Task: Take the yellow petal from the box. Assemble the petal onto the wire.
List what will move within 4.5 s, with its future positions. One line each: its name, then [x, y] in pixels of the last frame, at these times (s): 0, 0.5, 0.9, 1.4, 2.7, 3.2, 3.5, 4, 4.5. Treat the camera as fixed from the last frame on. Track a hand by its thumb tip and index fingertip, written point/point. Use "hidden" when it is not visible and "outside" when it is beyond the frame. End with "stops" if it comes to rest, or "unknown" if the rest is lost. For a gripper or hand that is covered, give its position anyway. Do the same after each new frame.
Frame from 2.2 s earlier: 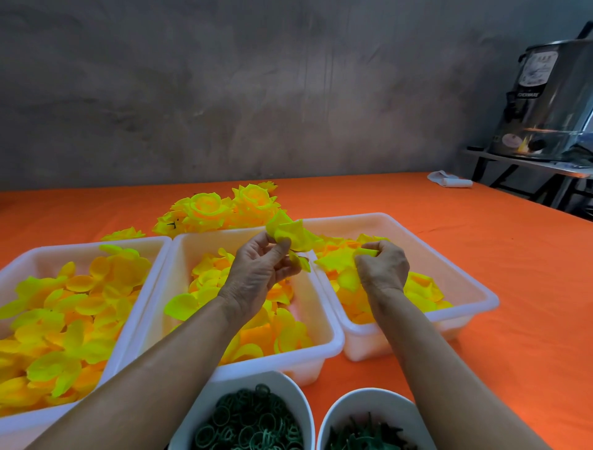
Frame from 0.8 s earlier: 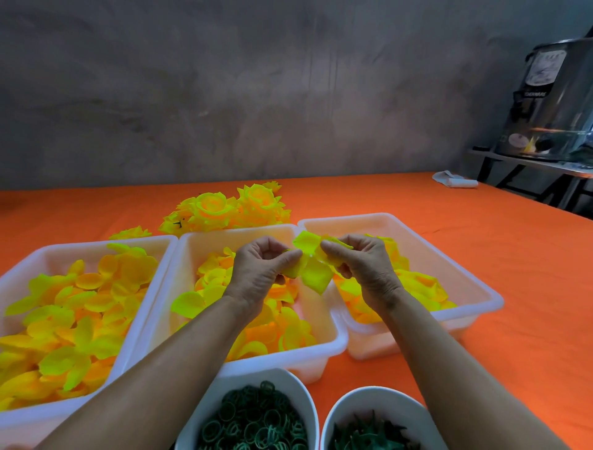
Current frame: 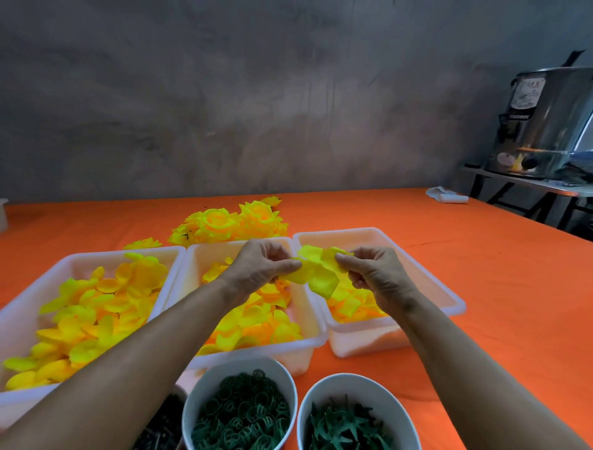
yellow fabric petal: [317, 268] [353, 264] hidden hidden hidden hidden hidden hidden hidden
small dark green plastic stem piece: hidden hidden hidden hidden hidden [168, 362] [181, 414] [167, 440] outside
left hand: [301, 265]/[294, 267] [238, 253]/[234, 279] [169, 282]/[165, 315] [112, 437]/[108, 446] outside outside outside/[126, 444] outside outside
right hand: [334, 258]/[342, 262] [359, 272]/[363, 269] [352, 282]/[347, 279] [203, 377]/[202, 376] [137, 423]/[141, 419] [172, 373]/[163, 362] [188, 429]/[175, 412] outside outside/[138, 444]

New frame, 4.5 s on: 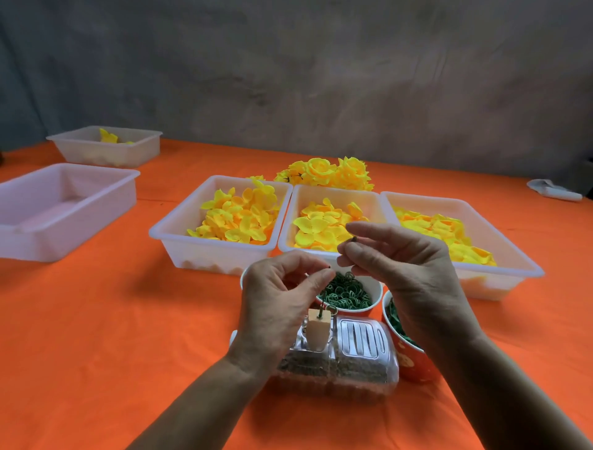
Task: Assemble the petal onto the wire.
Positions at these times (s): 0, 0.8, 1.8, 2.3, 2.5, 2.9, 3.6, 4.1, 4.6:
small dark green plastic stem piece: [353, 239] [327, 261] [336, 256] [337, 254] [337, 254] [330, 254] [336, 254] [336, 255] [329, 269]
right hand: [350, 252]/[344, 231] [336, 267]/[328, 250] [334, 263]/[325, 262] [332, 261]/[326, 261] [330, 261]/[328, 265] [327, 263]/[321, 264] [323, 259]/[326, 265] [330, 264]/[321, 267] [330, 268]/[326, 269]

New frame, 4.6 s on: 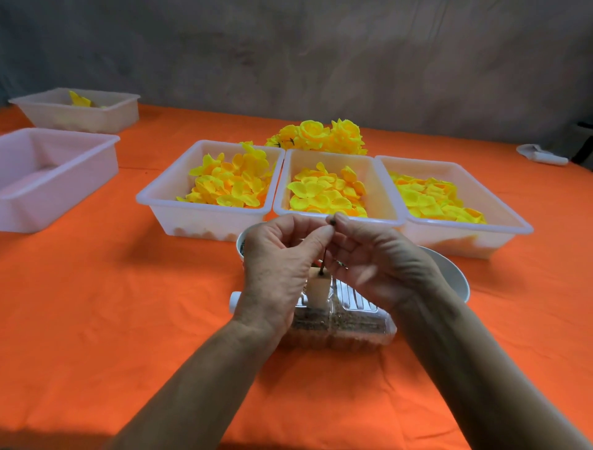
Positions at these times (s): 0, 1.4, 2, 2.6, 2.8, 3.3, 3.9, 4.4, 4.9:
small dark green plastic stem piece: [332, 222] [331, 220] [333, 206] [333, 214] [333, 216] [330, 215] [333, 223] [328, 243] [323, 268]
left hand: [333, 229]/[333, 230] [336, 226]/[331, 228] [332, 221]/[331, 221] [340, 203]/[337, 205] [338, 200]/[337, 204] [329, 202]/[332, 204] [340, 215]/[333, 211] [332, 231]/[331, 229] [328, 259]/[324, 255]
right hand: [332, 221]/[328, 222] [336, 219]/[327, 223] [325, 217]/[328, 217] [324, 215]/[323, 214] [327, 233]/[329, 218] [324, 226]/[321, 225] [323, 231]/[323, 228] [324, 240]/[326, 239] [334, 243]/[333, 238]

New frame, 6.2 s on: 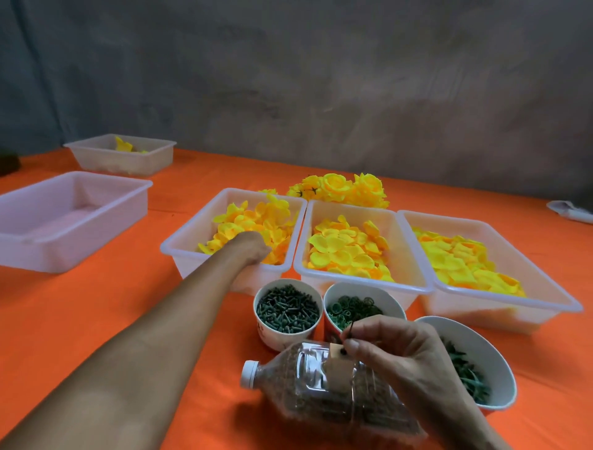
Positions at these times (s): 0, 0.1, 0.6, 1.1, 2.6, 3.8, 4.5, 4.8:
yellow four-lobed fabric petal: hidden hidden [269, 224] [292, 216] [363, 253] [359, 272] [359, 296] [355, 302]
left hand: [266, 247]/[254, 252] [254, 248]/[255, 248] [259, 235]/[256, 230] [282, 225]/[282, 223] [354, 251]/[352, 242] [371, 269]/[361, 272] [358, 287]/[358, 294] [357, 295]/[355, 301]
right hand: [346, 351]/[337, 339] [342, 349]/[339, 341] [344, 348]/[342, 349] [345, 347]/[341, 341] [368, 258]/[369, 247] [367, 272]/[366, 249] [371, 301]/[361, 277] [359, 305]/[356, 281]

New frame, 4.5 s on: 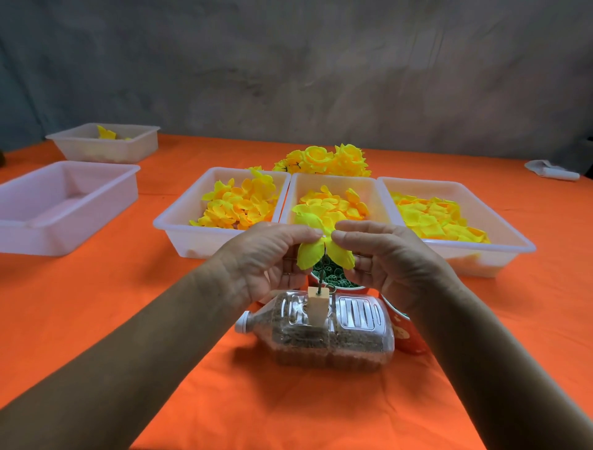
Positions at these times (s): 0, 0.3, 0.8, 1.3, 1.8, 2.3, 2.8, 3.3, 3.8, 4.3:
yellow four-lobed fabric petal: [324, 240] [323, 247] [322, 250] [319, 250] [321, 248] [321, 249] [318, 263] [319, 283] [318, 288] [323, 294]
left hand: [325, 234]/[325, 239] [325, 242]/[323, 246] [326, 242]/[325, 246] [328, 250]/[329, 246] [324, 243]/[324, 244] [327, 243]/[326, 244] [322, 255]/[322, 255] [318, 279]/[318, 280] [317, 281]/[311, 279] [329, 280]/[324, 273]
right hand: [331, 240]/[327, 226] [326, 248]/[324, 230] [322, 248]/[320, 238] [322, 248]/[318, 232] [321, 247]/[318, 235] [322, 245]/[318, 234] [322, 259]/[318, 249] [320, 280]/[319, 266] [320, 286]/[321, 273] [323, 287]/[324, 275]

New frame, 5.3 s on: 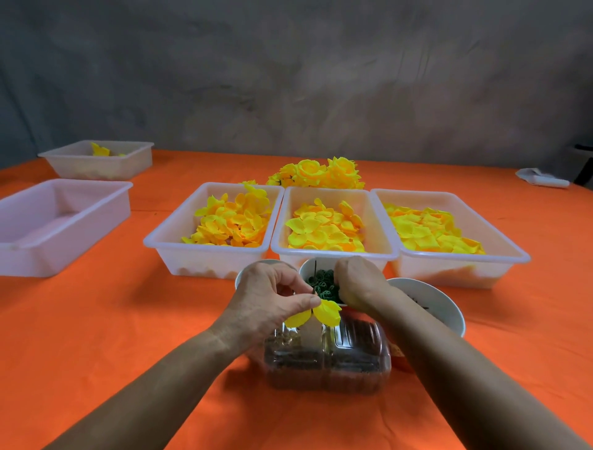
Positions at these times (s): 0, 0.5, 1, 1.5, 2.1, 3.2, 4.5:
small green plastic ring cup: hidden hidden [342, 264] [340, 259] [328, 251] [312, 265] [312, 278]
left hand: [320, 301]/[313, 297] [320, 301]/[312, 296] [321, 301]/[313, 297] [321, 300]/[312, 298] [326, 287]/[318, 282] [321, 273]/[320, 272] [305, 270]/[312, 282]
right hand: [343, 278]/[337, 273] [347, 278]/[333, 278] [344, 265]/[339, 258] [345, 259]/[341, 255] [336, 262]/[331, 246] [312, 274]/[315, 251] [305, 286]/[315, 256]

